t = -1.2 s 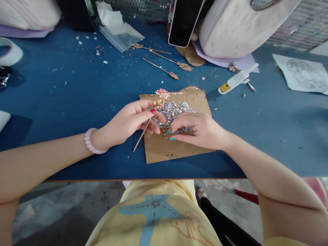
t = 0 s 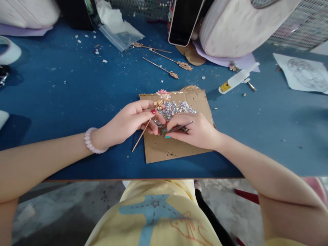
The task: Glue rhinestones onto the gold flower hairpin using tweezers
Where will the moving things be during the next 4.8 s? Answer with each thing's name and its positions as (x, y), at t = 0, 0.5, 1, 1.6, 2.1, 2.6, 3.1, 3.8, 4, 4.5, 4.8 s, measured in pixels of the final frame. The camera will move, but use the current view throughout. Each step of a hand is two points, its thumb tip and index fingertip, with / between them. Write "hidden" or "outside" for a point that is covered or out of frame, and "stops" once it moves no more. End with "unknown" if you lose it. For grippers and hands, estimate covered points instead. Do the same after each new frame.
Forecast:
gold hairpin with pink flower: (152, 115) (152, 115) (153, 115) (154, 118) (155, 122) (152, 116) (152, 114) (149, 109) (149, 109) (149, 110) (151, 113)
metal tweezers: (177, 128) (177, 129) (182, 127) (202, 106) (201, 115) (196, 111) (189, 110) (172, 120) (173, 119) (178, 122) (179, 124)
left hand: (158, 112)/(161, 113) (158, 112)/(162, 115) (159, 112)/(163, 114) (158, 115)/(167, 117) (159, 118)/(168, 120) (156, 114)/(160, 119) (156, 113)/(157, 117) (153, 111)/(154, 116) (152, 111)/(154, 116) (154, 111)/(154, 117) (154, 115)/(155, 117)
right hand: (166, 134)/(167, 134) (165, 133)/(166, 134) (167, 132)/(169, 133) (180, 113)/(183, 111) (178, 114)/(181, 117) (179, 115)/(179, 116) (177, 115)/(177, 114) (161, 123)/(162, 124) (162, 123)/(163, 124) (166, 127)/(167, 128) (167, 130)/(168, 130)

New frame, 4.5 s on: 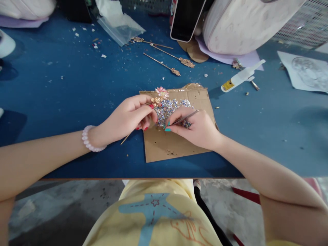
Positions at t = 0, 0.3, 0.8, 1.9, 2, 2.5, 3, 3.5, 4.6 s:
gold hairpin with pink flower: (150, 108) (151, 111) (151, 109) (151, 109) (151, 109) (151, 109) (152, 110) (152, 110) (155, 133)
metal tweezers: (179, 121) (180, 123) (170, 122) (170, 125) (170, 127) (169, 128) (169, 128) (172, 128) (199, 127)
left hand: (154, 109)/(155, 115) (154, 113)/(156, 115) (154, 110)/(154, 115) (154, 110)/(155, 115) (154, 111)/(155, 115) (154, 111)/(155, 115) (154, 112)/(154, 115) (155, 112)/(155, 115) (160, 133)/(167, 131)
right hand: (167, 126)/(168, 126) (167, 129)/(169, 129) (159, 126)/(160, 127) (160, 128)/(162, 131) (159, 129)/(161, 132) (156, 132)/(159, 132) (157, 133)/(160, 134) (159, 133)/(161, 134) (178, 128)/(183, 130)

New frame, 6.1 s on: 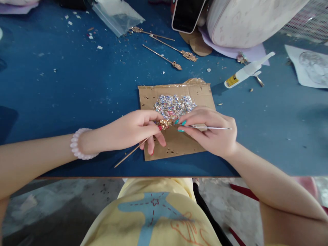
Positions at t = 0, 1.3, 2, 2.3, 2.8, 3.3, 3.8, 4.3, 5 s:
gold hairpin with pink flower: (156, 131) (156, 130) (156, 127) (156, 124) stops
metal tweezers: (201, 127) (203, 127) (215, 121) (210, 113) (212, 115) stops
left hand: (161, 128)/(167, 130) (163, 129)/(168, 129) (163, 127)/(168, 125) (162, 123)/(165, 123) (161, 122)/(164, 121) (160, 122)/(164, 122) (159, 122)/(163, 123) stops
right hand: (177, 127)/(183, 129) (178, 127)/(182, 130) (186, 122)/(192, 124) (189, 119)/(192, 119) (193, 122)/(196, 121) stops

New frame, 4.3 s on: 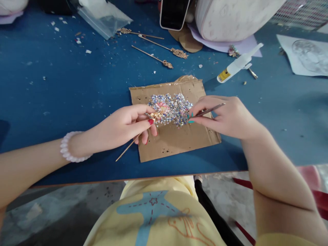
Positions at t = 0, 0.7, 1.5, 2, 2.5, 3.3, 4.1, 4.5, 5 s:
metal tweezers: (205, 112) (203, 113) (203, 112) (212, 107) (209, 109) (210, 102) (201, 109) (201, 110) (198, 108)
right hand: (190, 117)/(191, 118) (188, 118)/(190, 120) (188, 118)/(189, 120) (194, 114)/(196, 115) (194, 116)/(196, 117) (191, 108)/(193, 108) (185, 113)/(185, 113) (185, 116)/(187, 117) (182, 112)/(183, 114)

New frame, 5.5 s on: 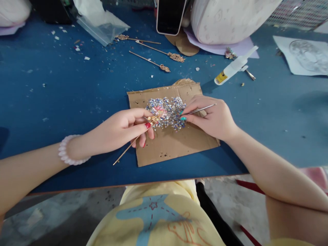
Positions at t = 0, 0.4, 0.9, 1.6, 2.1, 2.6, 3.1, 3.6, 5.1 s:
right hand: (181, 115)/(182, 118) (179, 117)/(181, 120) (181, 111)/(182, 114) (179, 109)/(180, 111) (182, 110)/(184, 113) (182, 111)/(183, 114) (182, 112)/(183, 115) (181, 112)/(182, 115) (181, 115)/(182, 121)

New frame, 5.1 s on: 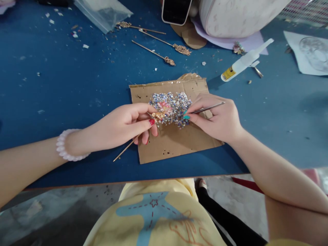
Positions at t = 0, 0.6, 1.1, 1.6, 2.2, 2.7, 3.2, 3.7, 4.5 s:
gold hairpin with pink flower: (149, 124) (149, 124) (149, 124) (150, 129) (152, 134) stops
metal tweezers: (202, 110) (203, 109) (203, 110) (212, 113) (205, 123) (205, 124) (196, 126) stops
left hand: (155, 122)/(159, 125) (155, 123)/(156, 127) (155, 122)/(157, 127) (155, 127)/(160, 130) (156, 135)/(162, 135) (157, 134)/(162, 135) (157, 129)/(159, 132) stops
right hand: (185, 112)/(186, 118) (185, 112)/(187, 118) (184, 113)/(187, 118) (186, 117)/(190, 123) (180, 124)/(186, 130) (180, 125)/(185, 132) (175, 130)/(180, 134) stops

